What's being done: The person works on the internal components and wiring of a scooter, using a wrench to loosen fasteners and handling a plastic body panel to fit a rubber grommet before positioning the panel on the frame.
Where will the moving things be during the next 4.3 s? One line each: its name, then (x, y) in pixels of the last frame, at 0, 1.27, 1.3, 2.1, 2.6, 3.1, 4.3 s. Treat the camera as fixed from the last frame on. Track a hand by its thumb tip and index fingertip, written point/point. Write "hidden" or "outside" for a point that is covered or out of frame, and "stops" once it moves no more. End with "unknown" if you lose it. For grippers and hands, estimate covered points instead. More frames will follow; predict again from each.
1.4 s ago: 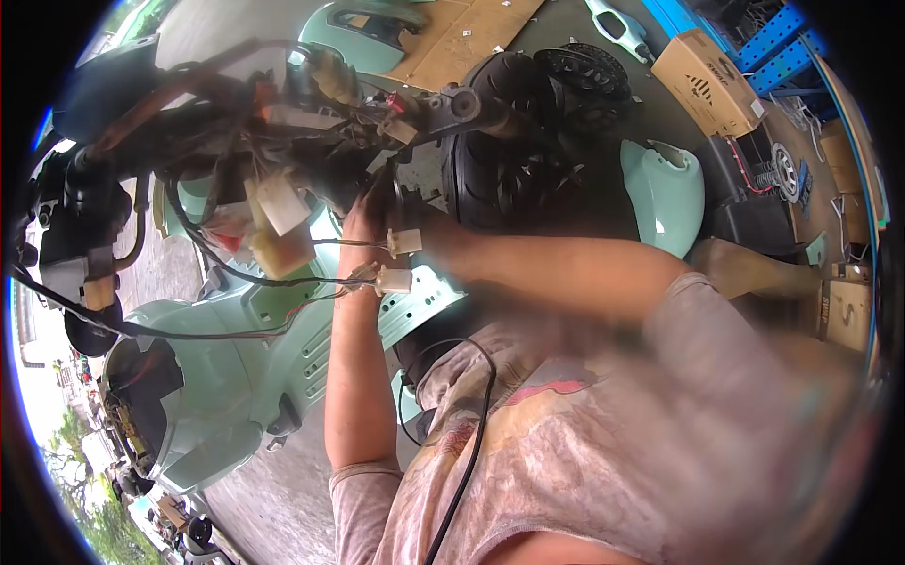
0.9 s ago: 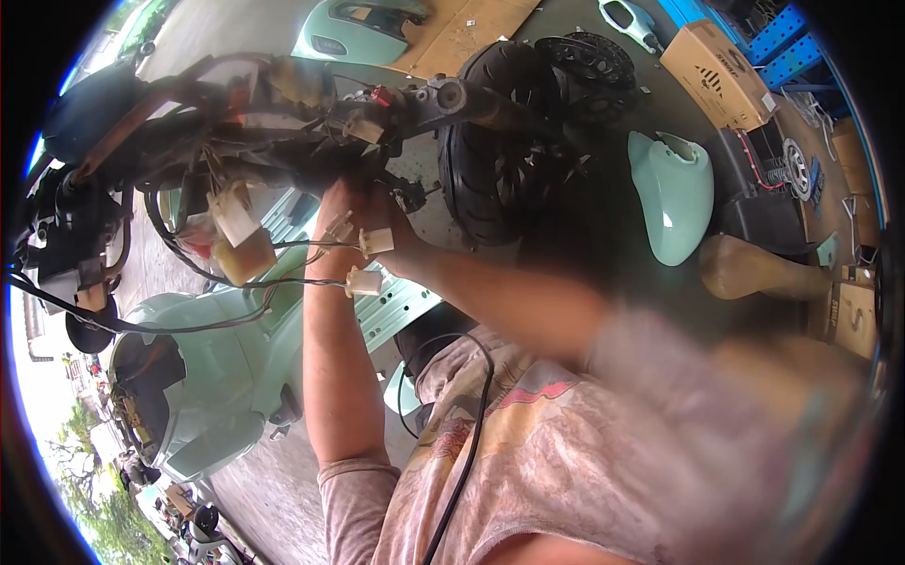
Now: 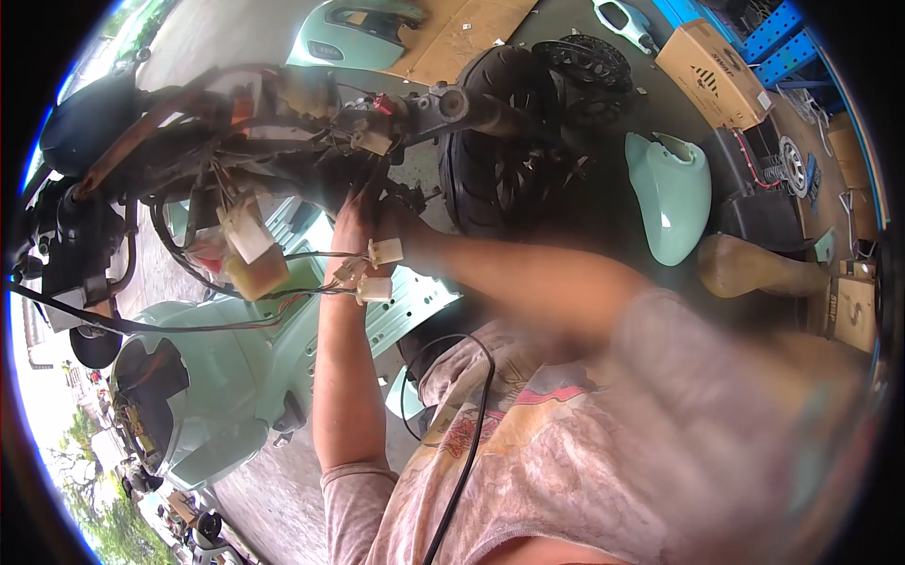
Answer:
right hand: (367, 247)/(362, 240) (368, 236)/(362, 222) (364, 234)/(361, 219) (391, 232)/(386, 246) (382, 226)/(382, 237) (371, 237)/(354, 235) (366, 242)/(355, 230)

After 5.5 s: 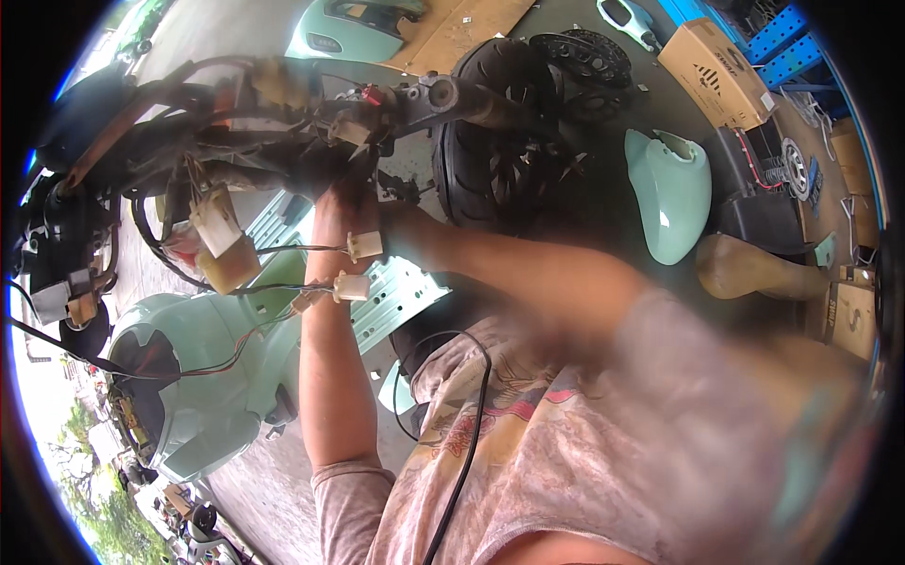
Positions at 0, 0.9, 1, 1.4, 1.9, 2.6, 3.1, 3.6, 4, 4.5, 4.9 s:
silver combination wrench: hidden (383, 205) (412, 166) (385, 202) (416, 162) (380, 186) (355, 175) (368, 180) (360, 190) (395, 157) (384, 161)
left hand: (372, 192)/(371, 162) (373, 192)/(371, 162) (381, 188)/(383, 159) (384, 207)/(381, 181) (380, 182)/(378, 154) (379, 174)/(382, 185) (358, 174)/(365, 188) (360, 172)/(376, 172) (365, 193)/(375, 202) (396, 187)/(400, 179) (382, 172)/(379, 145)
right hand: (364, 241)/(359, 242) (374, 233)/(367, 240) (422, 169)/(442, 186) (393, 248)/(383, 249) (422, 174)/(434, 195) (437, 238)/(435, 232) (415, 81)/(416, 66) (397, 99)/(401, 94) (408, 107)/(405, 96) (444, 68)/(436, 66) (437, 70)/(426, 68)

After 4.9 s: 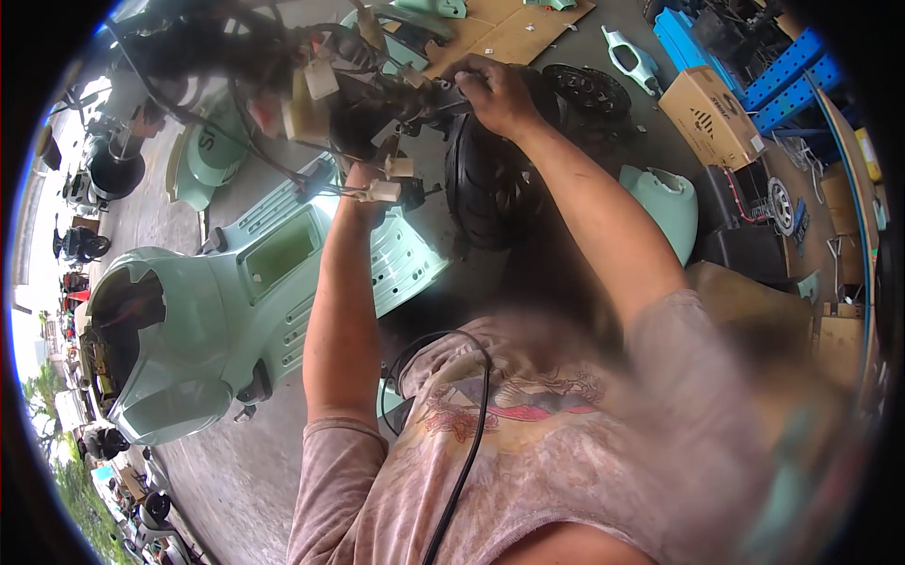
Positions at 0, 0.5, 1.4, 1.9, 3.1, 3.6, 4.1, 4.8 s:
silver combination wrench: (399, 156) (385, 155) (382, 149) (411, 135) (379, 151) (403, 137) (378, 154) (407, 140)
left hand: (394, 166)/(396, 142) (409, 175)/(404, 165) (389, 152)/(394, 176) (404, 126)/(411, 132) (376, 164)/(376, 157) (402, 135)/(404, 143) (376, 162)/(378, 175) (394, 143)/(416, 148)

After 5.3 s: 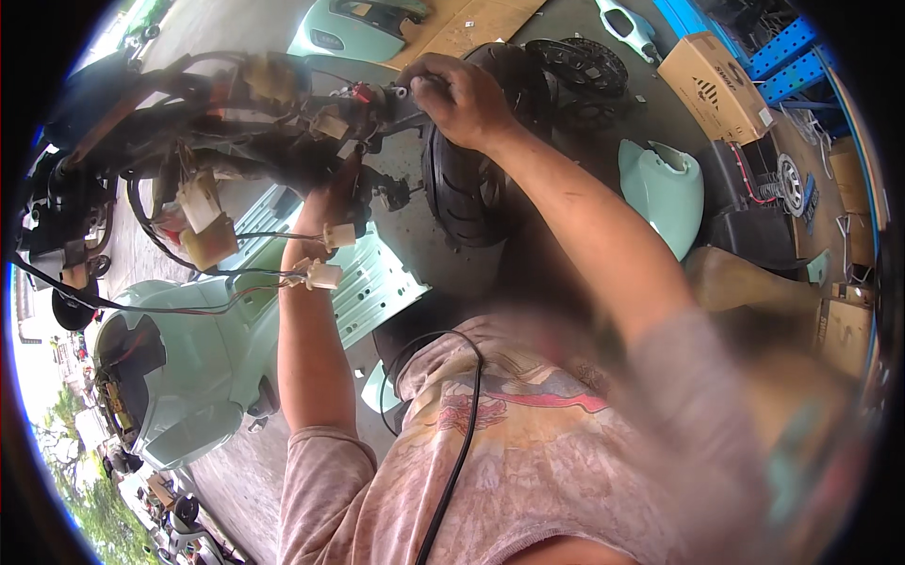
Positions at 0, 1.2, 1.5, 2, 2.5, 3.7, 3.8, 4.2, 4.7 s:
silver combination wrench: (356, 158) (368, 157) (356, 160) (361, 158) (362, 161) (377, 156) (382, 159) (400, 170) (392, 153)
left hand: (360, 183)/(363, 157) (370, 161)/(373, 184) (359, 175)/(360, 163) (355, 156)/(364, 189) (354, 158)/(363, 194) (376, 151)/(386, 164) (382, 121)/(383, 127) (388, 172)/(414, 173) (356, 219)/(346, 199)
right hand: (417, 84)/(409, 79) (421, 84)/(413, 80) (412, 90)/(411, 85) (418, 85)/(413, 83) (415, 88)/(411, 84) (419, 80)/(420, 75) (417, 79)/(415, 76) (434, 161)/(442, 151) (376, 165)/(380, 168)

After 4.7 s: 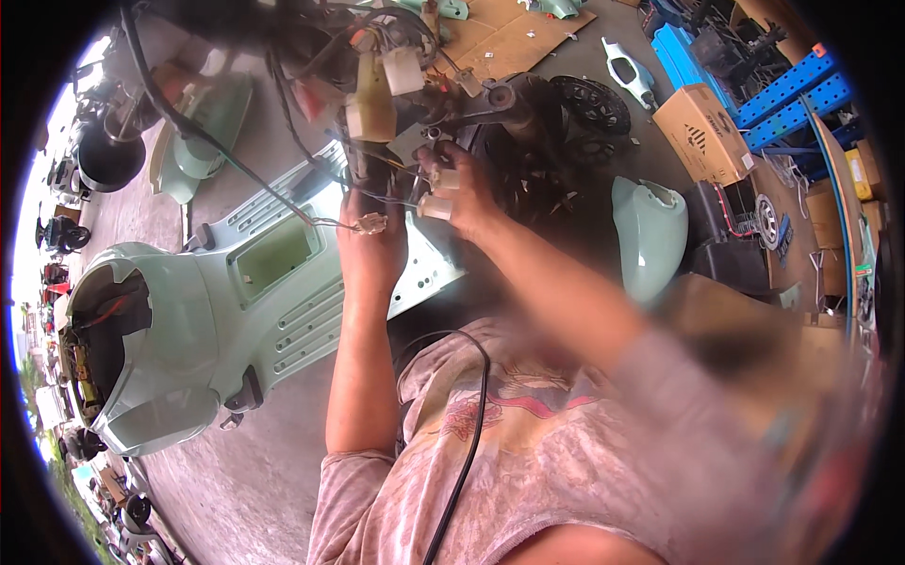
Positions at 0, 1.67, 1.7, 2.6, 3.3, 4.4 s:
silver combination wrench: (433, 150) (426, 138) (425, 140) (444, 145) (436, 171) (459, 130)
left hand: (395, 202)/(387, 182) (412, 173)/(419, 130) (410, 171)/(418, 130) (423, 161)/(409, 137) (405, 181)/(404, 175) (414, 131)/(456, 123)
right hand: (418, 157)/(417, 163) (392, 175)/(410, 144) (390, 177)/(407, 145) (458, 162)/(449, 153) (451, 213)/(449, 187) (445, 175)/(466, 148)

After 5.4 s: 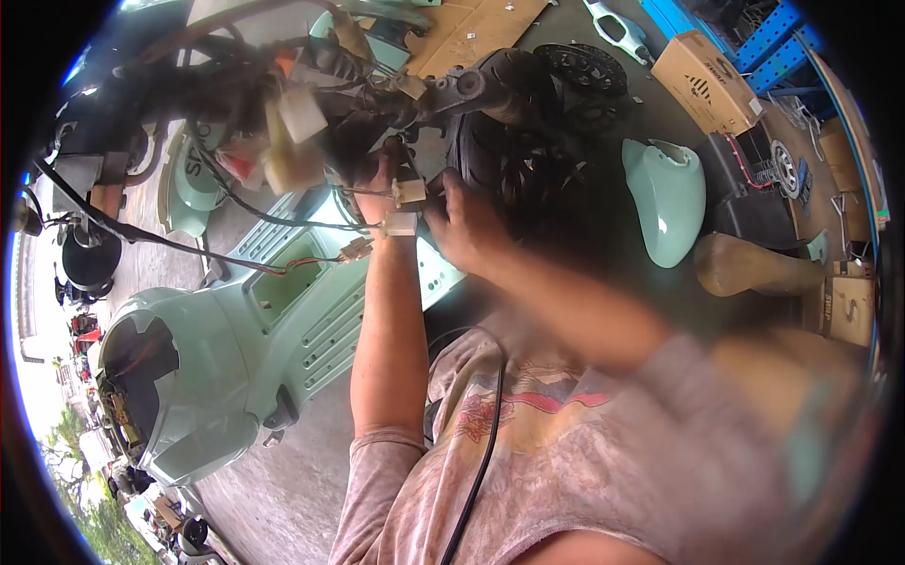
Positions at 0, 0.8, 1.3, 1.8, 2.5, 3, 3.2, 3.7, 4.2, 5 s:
silver combination wrench: (420, 177) (415, 118) (458, 130) (567, 189) (570, 207) (581, 202) (586, 203) (586, 203) (672, 251) (620, 330)
small metal bolt: hidden hidden hidden hidden hidden hidden hidden (366, 145) (429, 183) (340, 247)
left hand: (392, 144)/(396, 157) (401, 151)/(394, 140) (395, 141)/(392, 144) (391, 142)/(389, 143) (388, 138)/(384, 140) (373, 150)/(382, 153) (381, 144)/(390, 148) (372, 144)/(388, 146) (409, 190)/(423, 179) (331, 251)/(341, 241)
right hand: (428, 203)/(437, 190) (437, 86)/(438, 85) (490, 119)/(491, 119) (544, 179)/(544, 179) (586, 208)/(585, 209) (596, 207)/(597, 208) (601, 208)/(602, 208) (602, 209)/(603, 208) (676, 249)/(678, 250) (611, 381)/(615, 378)

